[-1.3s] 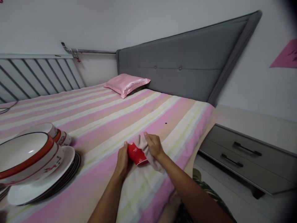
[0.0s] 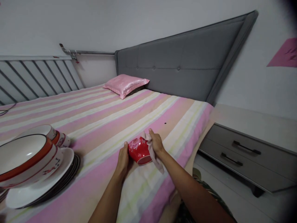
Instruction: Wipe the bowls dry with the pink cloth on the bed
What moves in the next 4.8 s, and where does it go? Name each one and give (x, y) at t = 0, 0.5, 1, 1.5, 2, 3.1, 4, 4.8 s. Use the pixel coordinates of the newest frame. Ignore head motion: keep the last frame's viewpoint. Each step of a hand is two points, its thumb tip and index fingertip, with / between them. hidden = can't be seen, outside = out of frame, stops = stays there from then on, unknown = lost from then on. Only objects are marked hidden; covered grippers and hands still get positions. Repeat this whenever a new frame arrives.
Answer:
small red bowl: (140, 151) (137, 156) (136, 161) (138, 159) (135, 159) (140, 144) (136, 143) (137, 143)
pink cloth: (152, 150) (148, 151) (139, 154) (141, 151) (144, 154) (147, 146) (144, 145) (145, 145)
left hand: (128, 140)/(136, 150) (125, 142)/(129, 155) (124, 143)/(137, 148) (131, 142)/(134, 151) (127, 143)/(129, 147) unknown
right hand: (150, 128)/(150, 140) (144, 134)/(147, 145) (138, 139)/(141, 149) (142, 134)/(147, 146) (141, 147)/(136, 140) (144, 139)/(146, 136) (143, 148)/(143, 139) (142, 146)/(143, 138)

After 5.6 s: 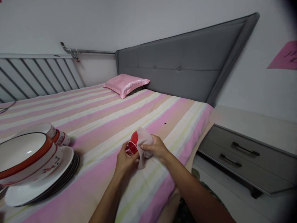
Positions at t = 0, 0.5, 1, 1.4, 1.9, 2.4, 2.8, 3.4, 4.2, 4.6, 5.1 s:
left hand: (140, 150)/(133, 142) (140, 155)/(133, 137) (140, 154)/(131, 137) (140, 150)/(132, 142) (140, 155)/(133, 137) (139, 154)/(132, 137) (140, 149)/(132, 143) (138, 154)/(132, 138) (140, 150)/(134, 144) (140, 153)/(133, 142) (134, 155)/(133, 137)

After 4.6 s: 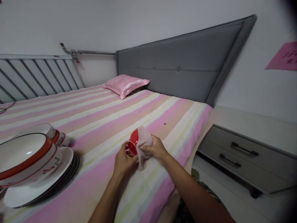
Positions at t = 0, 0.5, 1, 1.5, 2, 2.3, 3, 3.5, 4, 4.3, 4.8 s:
left hand: (140, 153)/(133, 143) (134, 155)/(133, 137) (141, 153)/(132, 141) (140, 154)/(132, 144) (134, 154)/(134, 138) (136, 155)/(134, 138) (139, 154)/(131, 143) (135, 154)/(135, 139) (139, 151)/(131, 142) (139, 153)/(131, 145) (136, 155)/(132, 139)

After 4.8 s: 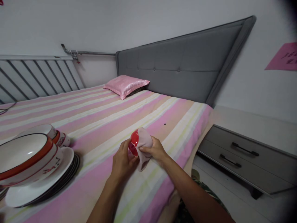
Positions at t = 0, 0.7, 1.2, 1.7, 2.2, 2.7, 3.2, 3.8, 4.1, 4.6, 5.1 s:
small red bowl: (135, 142) (135, 142) (135, 142) (135, 142) (135, 142) (135, 142) (130, 142) (122, 155) (124, 150) hidden hidden
pink cloth: (144, 145) (144, 145) (144, 145) (145, 145) (144, 145) (144, 145) (138, 145) (129, 152) (127, 154) (128, 156) (128, 156)
left hand: (136, 155)/(132, 139) (139, 153)/(132, 141) (140, 152)/(131, 145) (138, 155)/(132, 139) (137, 153)/(132, 138) (140, 153)/(132, 143) (136, 153)/(128, 141) (124, 165)/(125, 149) (117, 159)/(116, 148) (95, 154)/(112, 182) (100, 150)/(116, 177)
right hand: (139, 149)/(142, 139) (139, 147)/(142, 138) (139, 148)/(142, 139) (139, 149)/(142, 139) (139, 147)/(142, 138) (139, 148)/(142, 139) (135, 147)/(141, 136) (127, 162)/(131, 157) (126, 159)/(132, 148) (166, 133)/(157, 154) (140, 139)/(146, 159)

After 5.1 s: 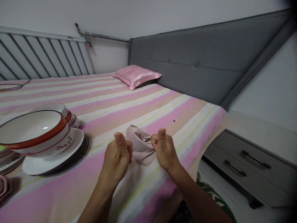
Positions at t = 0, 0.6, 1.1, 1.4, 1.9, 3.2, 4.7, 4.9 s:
small red bowl: hidden hidden (131, 141) (133, 139) (140, 133) (145, 133) stops
pink cloth: (141, 145) (141, 145) (137, 145) (139, 141) (148, 138) (154, 138) (155, 140) (155, 140)
right hand: (161, 129)/(160, 150) (163, 128)/(163, 149) (135, 145)/(138, 134) (138, 144)/(139, 140) (146, 139)/(146, 133) (151, 139)/(151, 131) stops

